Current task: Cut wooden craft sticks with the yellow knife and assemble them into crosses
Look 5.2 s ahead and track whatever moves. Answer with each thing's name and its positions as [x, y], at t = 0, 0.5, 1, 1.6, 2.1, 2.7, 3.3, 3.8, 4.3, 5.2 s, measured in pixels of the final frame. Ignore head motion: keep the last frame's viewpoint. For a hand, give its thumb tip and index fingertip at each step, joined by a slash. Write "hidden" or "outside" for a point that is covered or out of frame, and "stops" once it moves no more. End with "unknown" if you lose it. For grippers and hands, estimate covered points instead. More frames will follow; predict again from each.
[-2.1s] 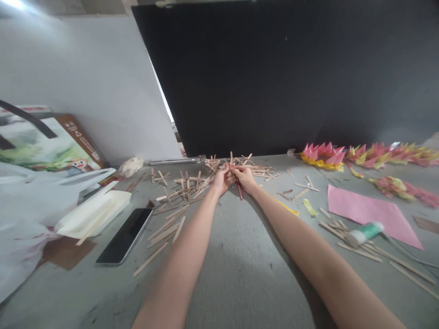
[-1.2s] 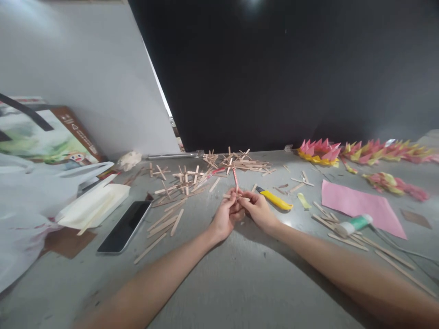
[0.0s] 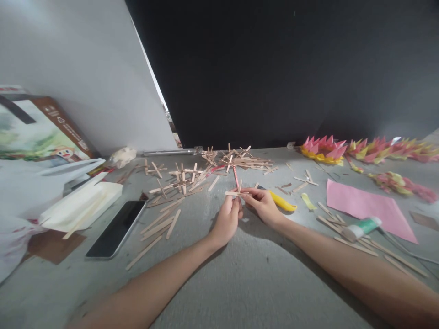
right hand: [241, 195]/[235, 193] [241, 196]/[235, 193] [242, 196]/[238, 194] [242, 197]/[237, 196] [242, 198]/[236, 195] [241, 197]/[240, 197] [240, 197]/[239, 197] [240, 197]/[239, 196] [241, 197]/[241, 197] [243, 203]/[242, 200]

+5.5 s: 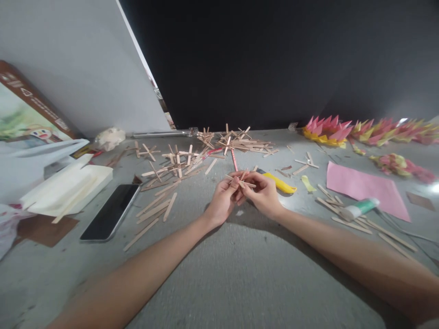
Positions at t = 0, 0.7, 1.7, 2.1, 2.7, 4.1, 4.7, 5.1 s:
left hand: [243, 178]/[248, 176] [240, 178]/[246, 175] [239, 177]/[243, 176] [239, 177]/[242, 175] [240, 179]/[242, 175] [243, 183]/[244, 178] [236, 184]/[240, 182] [237, 184]/[239, 182]
right hand: [240, 185]/[239, 183] [240, 183]/[239, 183] [241, 183]/[237, 182] [240, 183]/[238, 184] [245, 178]/[239, 177] [245, 182]/[240, 182] [246, 186]/[245, 182] [248, 187]/[243, 184]

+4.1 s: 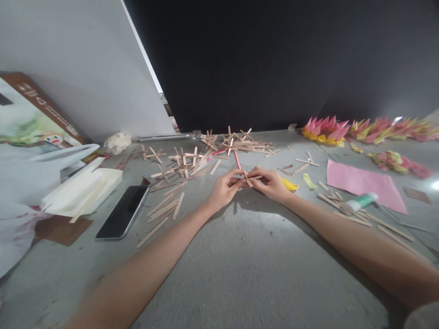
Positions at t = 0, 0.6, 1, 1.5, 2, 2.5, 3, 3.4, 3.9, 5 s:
short wooden craft stick: [246, 178] [245, 180] [246, 181] [248, 180] [249, 179] [244, 176] [248, 178] [247, 176] [228, 168] [239, 173]
left hand: [248, 181]/[248, 176] [241, 182]/[245, 180] [242, 182]/[244, 180] [243, 180]/[247, 178] [250, 181]/[249, 181] [241, 176]/[244, 182] [243, 180]/[247, 184] [242, 178]/[244, 184] [226, 167]/[228, 176] [235, 174]/[240, 175]
right hand: [250, 180]/[244, 180] [251, 184]/[250, 180] [252, 184]/[248, 181] [253, 180]/[252, 179] [254, 175]/[253, 177] [249, 176]/[246, 180] [251, 179]/[253, 184] [257, 171]/[259, 178] [256, 171]/[254, 179] [264, 166]/[264, 176]

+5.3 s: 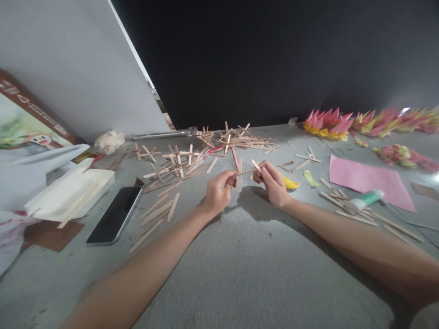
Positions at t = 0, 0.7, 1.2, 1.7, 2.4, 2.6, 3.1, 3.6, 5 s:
yellow utility knife: [290, 184] [290, 184] [290, 184] [290, 184] [290, 184] [290, 184] [290, 184] [285, 181] [262, 233]
short wooden craft stick: [240, 174] [239, 174] [241, 174] [242, 177] [242, 175] [241, 175] [242, 172] [236, 164] [238, 229]
short wooden craft stick: [257, 166] [252, 166] [246, 196] stops
short wooden craft stick: [244, 173] [240, 170] [237, 171] [221, 158] [230, 176] stops
left hand: [234, 176]/[240, 177] [235, 175]/[239, 177] [237, 176]/[240, 177] [220, 165]/[225, 169] [220, 169]/[225, 166] [220, 169]/[225, 166] [225, 166]/[232, 167] [242, 171]/[239, 176] [241, 240]/[244, 218]
right hand: [262, 169]/[261, 179] [260, 168]/[258, 178] [247, 180]/[251, 189] [248, 188]/[257, 200] [248, 189]/[252, 200] [247, 189]/[252, 200] [246, 185]/[251, 196] [247, 178]/[250, 183] [274, 239]/[257, 225]

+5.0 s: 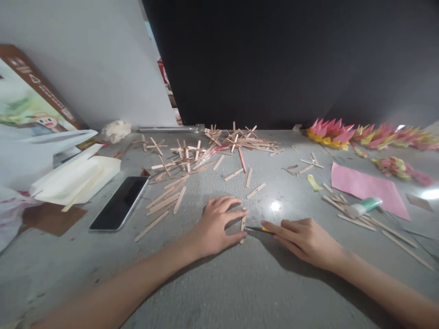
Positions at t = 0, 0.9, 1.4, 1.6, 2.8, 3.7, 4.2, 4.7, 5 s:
left hand: [246, 235]/[249, 215] [246, 235]/[251, 215] [246, 235]/[251, 215] [247, 235]/[249, 217] [252, 243]/[248, 217] stops
right hand: [279, 237]/[263, 222] [277, 235]/[261, 222] [277, 236]/[261, 222] [277, 236]/[261, 223] [275, 239]/[260, 227] [270, 230]/[261, 227] stops

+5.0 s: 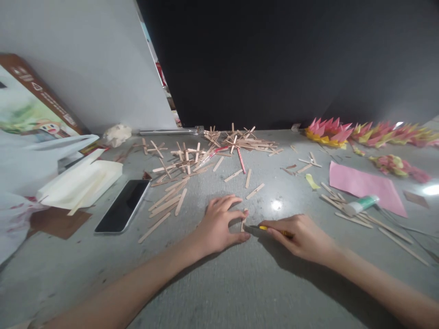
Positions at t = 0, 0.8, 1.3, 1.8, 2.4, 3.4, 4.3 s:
right hand: [270, 231]/[259, 229] [271, 232]/[260, 231] [272, 232]/[260, 227] [271, 231]/[264, 233] [273, 229]/[276, 228] [267, 229]/[273, 227] [269, 229]/[272, 229]

